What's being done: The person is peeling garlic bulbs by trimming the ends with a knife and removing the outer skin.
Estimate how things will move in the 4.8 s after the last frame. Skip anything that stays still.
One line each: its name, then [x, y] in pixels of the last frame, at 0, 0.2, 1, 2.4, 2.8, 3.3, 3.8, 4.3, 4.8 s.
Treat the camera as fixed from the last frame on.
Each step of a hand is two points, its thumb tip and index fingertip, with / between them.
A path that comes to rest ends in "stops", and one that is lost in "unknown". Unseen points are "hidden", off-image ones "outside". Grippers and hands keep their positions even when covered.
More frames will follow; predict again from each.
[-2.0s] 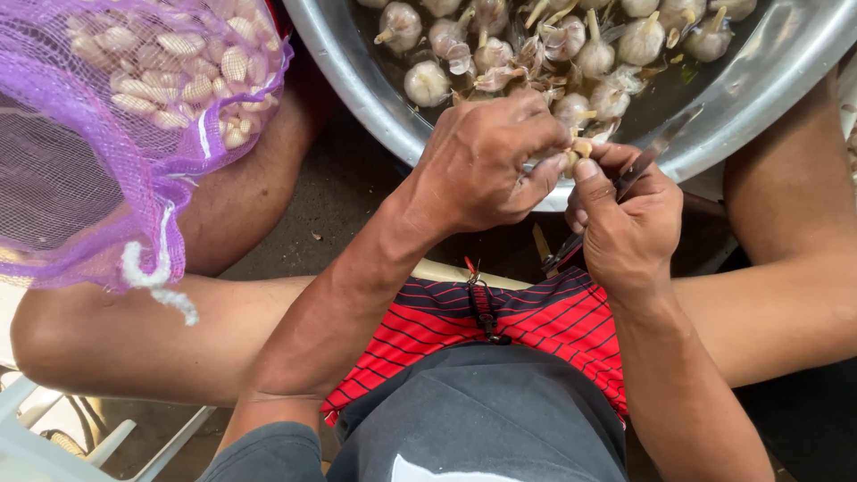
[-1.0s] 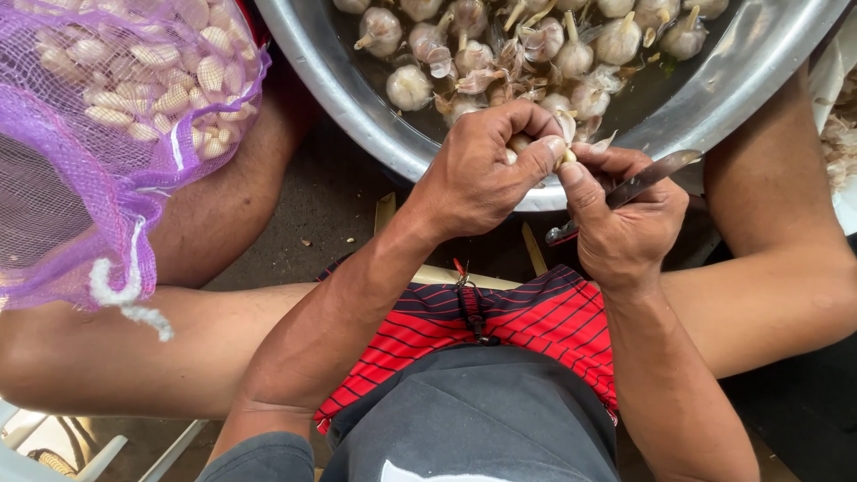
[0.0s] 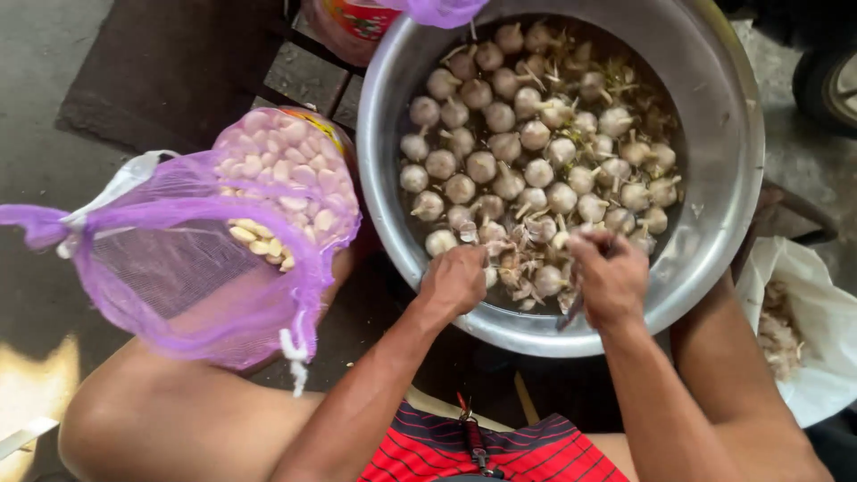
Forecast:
small metal knife: [587, 284] [575, 99] [568, 315] [578, 329] [578, 336] [571, 348] stops
small garlic clove: [565, 241] [521, 47] hidden hidden hidden hidden hidden hidden hidden
partly peeled garlic piece: hidden hidden [531, 286] [544, 293] [549, 303] [551, 305] [552, 304] [537, 309] [549, 306]
left hand: [476, 270]/[481, 275] [477, 275]/[483, 274] [534, 295]/[551, 281] [546, 306]/[540, 318] [537, 311]/[547, 303] [535, 308]/[535, 312] [537, 315]/[533, 319] [519, 294]/[533, 286] [533, 306]/[525, 316]
right hand: [570, 235]/[580, 238] [532, 43]/[539, 63] [539, 290]/[536, 288] [549, 306]/[553, 307] [561, 307]/[559, 294] [558, 310]/[562, 311] [542, 319]/[553, 321] [540, 323]/[548, 311] [544, 314]/[553, 311]

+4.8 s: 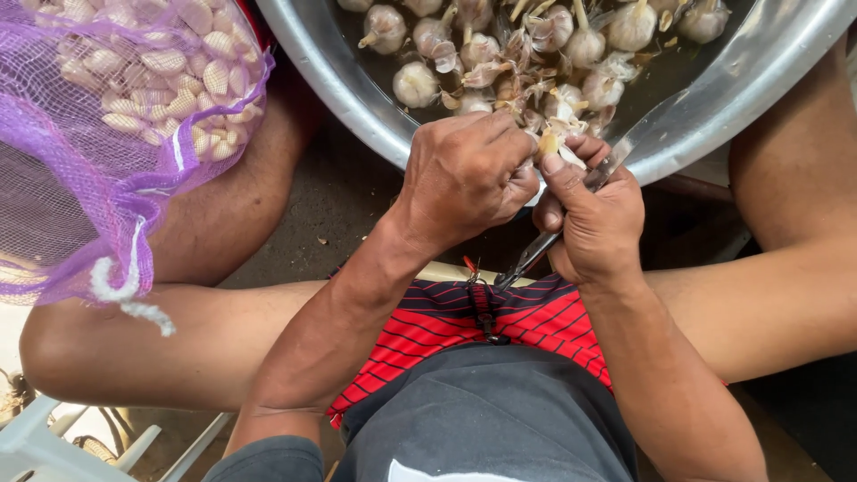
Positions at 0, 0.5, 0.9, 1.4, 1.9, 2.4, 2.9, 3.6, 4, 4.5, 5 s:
small metal knife: [587, 191] [585, 187] [588, 187] [603, 187] [606, 187] [604, 183] [599, 174] outside outside [616, 144] [616, 172]
partly peeled garlic piece: [552, 143] [550, 150] [539, 153] [547, 153] [548, 144] [559, 148] [559, 144] outside hidden hidden hidden
trimmed garlic bulb: hidden hidden hidden hidden hidden hidden hidden hidden [450, 57] [545, 111] [549, 135]
left hand: [523, 149]/[513, 165] [515, 149]/[505, 147] [489, 129]/[495, 137] [517, 137]/[529, 141] [527, 128]/[537, 143] [516, 118]/[515, 133] [540, 165]/[535, 153] [468, 89]/[462, 91] [459, 73]/[441, 29] [544, 134]/[534, 77] [532, 154]/[562, 102]
right hand: [549, 156]/[562, 149] [548, 152]/[560, 142] [551, 161]/[551, 147] [556, 160]/[565, 152] [561, 150]/[563, 145] [574, 149]/[559, 134] [562, 151]/[557, 130] outside outside [556, 135]/[567, 83] [554, 159]/[565, 120]

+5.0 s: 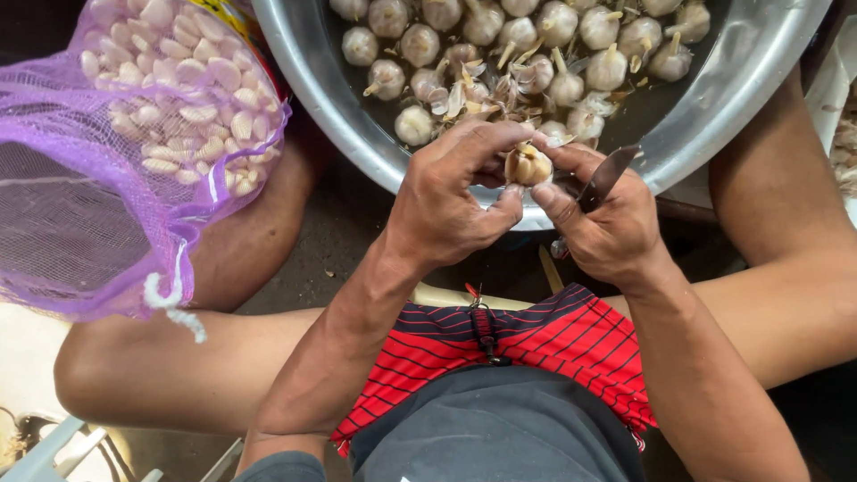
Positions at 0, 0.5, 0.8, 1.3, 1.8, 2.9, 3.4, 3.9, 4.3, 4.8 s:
small metal knife: [592, 195] [581, 185] [579, 186] [571, 189] [580, 186] [595, 195] [523, 202] [528, 177] [527, 180] [539, 171]
trimmed garlic bulb: [528, 165] [537, 174] [544, 178] [545, 180] [539, 170] [533, 182] [495, 118] [517, 134] [515, 144] [527, 159]
left hand: [512, 181]/[532, 136] [516, 185]/[531, 165] [525, 188]/[532, 172] [519, 190]/[537, 174] [517, 186]/[535, 159] [511, 158]/[522, 169] [501, 132]/[485, 80] [514, 152]/[516, 105] [510, 159]/[516, 118] [525, 173]/[527, 138]
right hand: [536, 186]/[543, 152] [538, 177]/[550, 163] [542, 177]/[556, 171] [546, 175]/[554, 178] [532, 177]/[550, 153] [559, 192]/[555, 181] [468, 199]/[486, 180] [535, 194]/[540, 128] [534, 201]/[535, 144] [548, 195]/[550, 162]

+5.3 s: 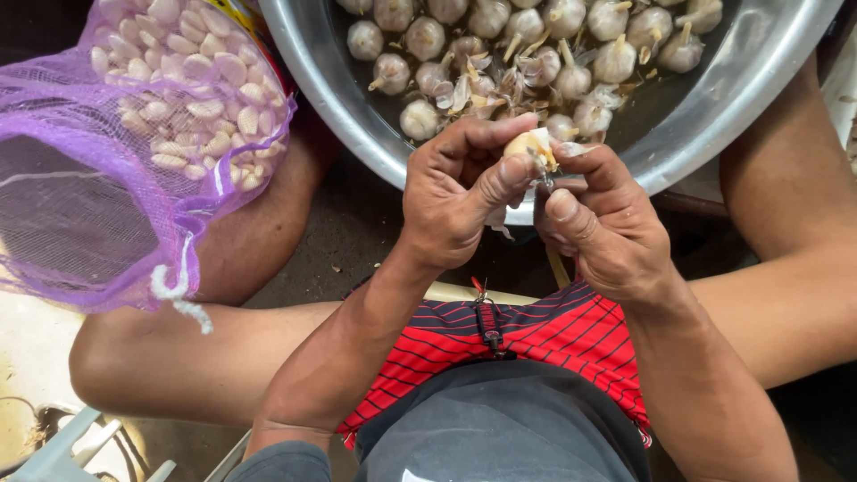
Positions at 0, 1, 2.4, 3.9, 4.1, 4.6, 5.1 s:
small metal knife: [546, 177] [568, 187] [596, 175] [587, 163] [589, 163] [603, 161] [599, 184]
trimmed garlic bulb: [530, 150] [546, 148] [533, 151] [538, 138] [540, 136] [552, 132] [574, 155]
peeled pale garlic clove: hidden hidden hidden [521, 141] [514, 139] [482, 139] hidden
left hand: [524, 164]/[529, 124] [539, 160]/[536, 103] [522, 156]/[533, 130] [510, 131]/[522, 121] [516, 132]/[520, 121] [477, 118]/[489, 98] outside
right hand: [561, 204]/[555, 162] [585, 156]/[587, 160] [553, 159]/[560, 142] [548, 136]/[539, 144] [548, 142]/[542, 149] [564, 135]/[576, 141] [580, 150]/[592, 152]

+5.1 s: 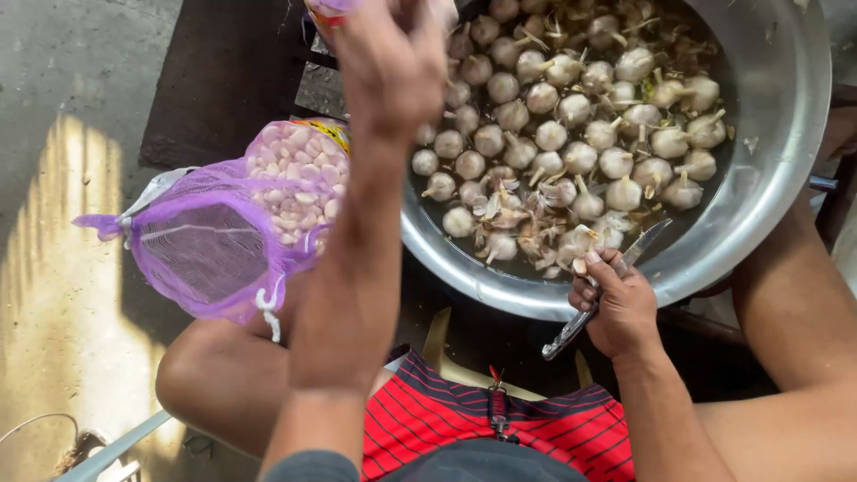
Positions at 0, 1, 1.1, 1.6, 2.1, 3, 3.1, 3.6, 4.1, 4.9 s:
small metal knife: [605, 287] [582, 286] [575, 284] [590, 283] [571, 289] [580, 281] [579, 281] [582, 283] [613, 274] [529, 133]
trimmed garlic bulb: [584, 260] [553, 251] [540, 250] [551, 243] [532, 251] [530, 269] [529, 270] [534, 267] [573, 261] hidden
left hand: outside/[429, 37] [535, 267]/[521, 266] [528, 267]/[516, 263] [523, 268]/[524, 260] [515, 260]/[504, 269] [517, 269]/[514, 266] [514, 265]/[505, 272] [510, 260]/[506, 271] [480, 227]/[485, 228] [485, 211]/[490, 198]
right hand: [589, 256]/[600, 259] [558, 258]/[563, 271] [550, 259]/[558, 268] [560, 263]/[569, 262] [540, 271]/[547, 267] [542, 271]/[544, 265] [539, 269]/[542, 263] [539, 274]/[546, 254] [573, 258]/[578, 252] [478, 106]/[484, 125]

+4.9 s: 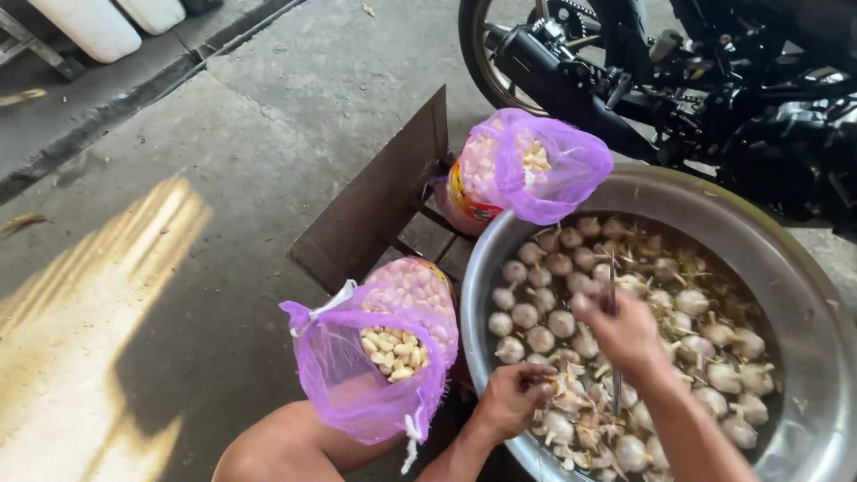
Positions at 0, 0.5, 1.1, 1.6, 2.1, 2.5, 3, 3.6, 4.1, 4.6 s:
small metal knife: [615, 335] [648, 469] [681, 474] [684, 481] [645, 447] [637, 447] [622, 447] [619, 459] stops
garlic piece with brownish skin: [546, 384] [588, 392] [624, 433] [609, 431] [594, 445] [601, 440] [614, 431] [614, 442] stops
left hand: [554, 386]/[557, 375] [588, 395]/[587, 382] [627, 445]/[627, 413] [609, 419]/[622, 412] [615, 432]/[606, 427] [599, 424]/[583, 395] [610, 435]/[610, 422] [620, 448]/[616, 439] [628, 466]/[614, 453] [621, 452]/[615, 441]
right hand: [575, 301]/[574, 316] [617, 433]/[610, 432] [618, 450]/[633, 432] [631, 448]/[628, 430] [603, 431]/[601, 422] [641, 449]/[631, 407] [627, 465]/[621, 422] [629, 480]/[628, 463] outside/[625, 470] [621, 475]/[614, 466]

